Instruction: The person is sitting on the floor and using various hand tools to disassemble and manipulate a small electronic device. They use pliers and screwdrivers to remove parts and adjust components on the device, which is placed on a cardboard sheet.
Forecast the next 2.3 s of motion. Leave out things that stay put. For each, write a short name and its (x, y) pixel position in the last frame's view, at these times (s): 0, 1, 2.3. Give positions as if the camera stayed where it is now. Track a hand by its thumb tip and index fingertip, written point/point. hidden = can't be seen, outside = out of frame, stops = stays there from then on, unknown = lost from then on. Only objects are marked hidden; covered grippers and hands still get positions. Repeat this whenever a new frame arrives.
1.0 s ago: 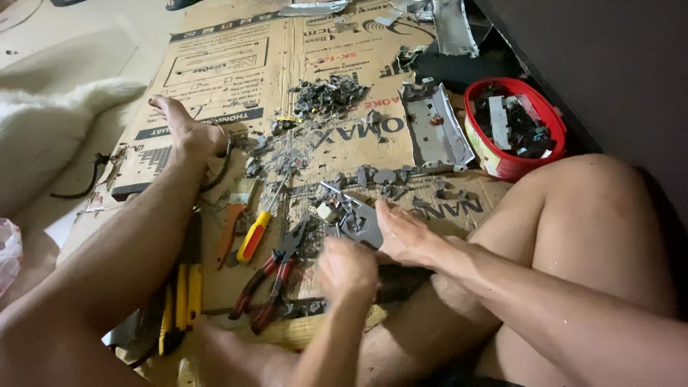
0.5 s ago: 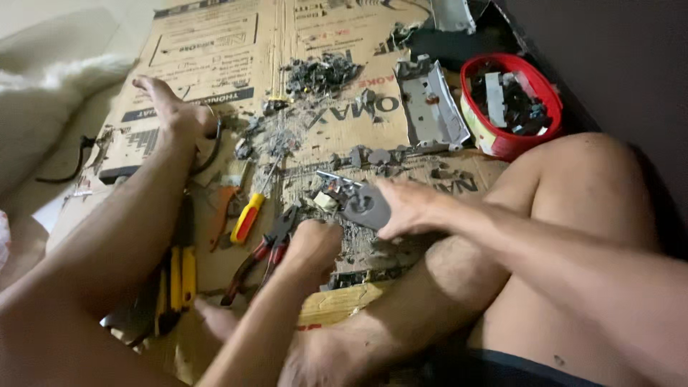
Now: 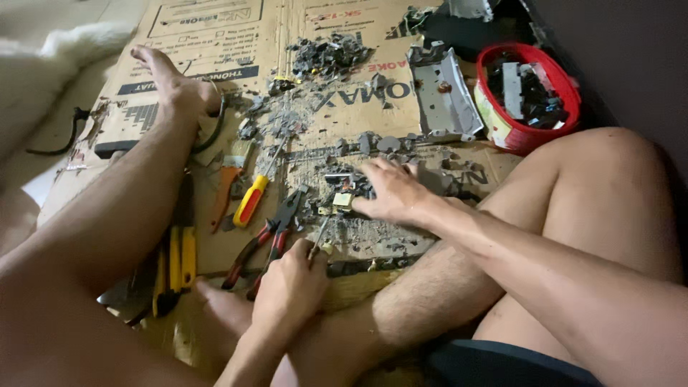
thin metal screwdriver: (316, 243) (319, 248) (322, 256)
left hand: (320, 258)/(313, 267) (327, 259)/(316, 259) (336, 263)/(329, 258)
right hand: (356, 204)/(356, 167) (352, 220)/(356, 167) (325, 192)/(353, 171)

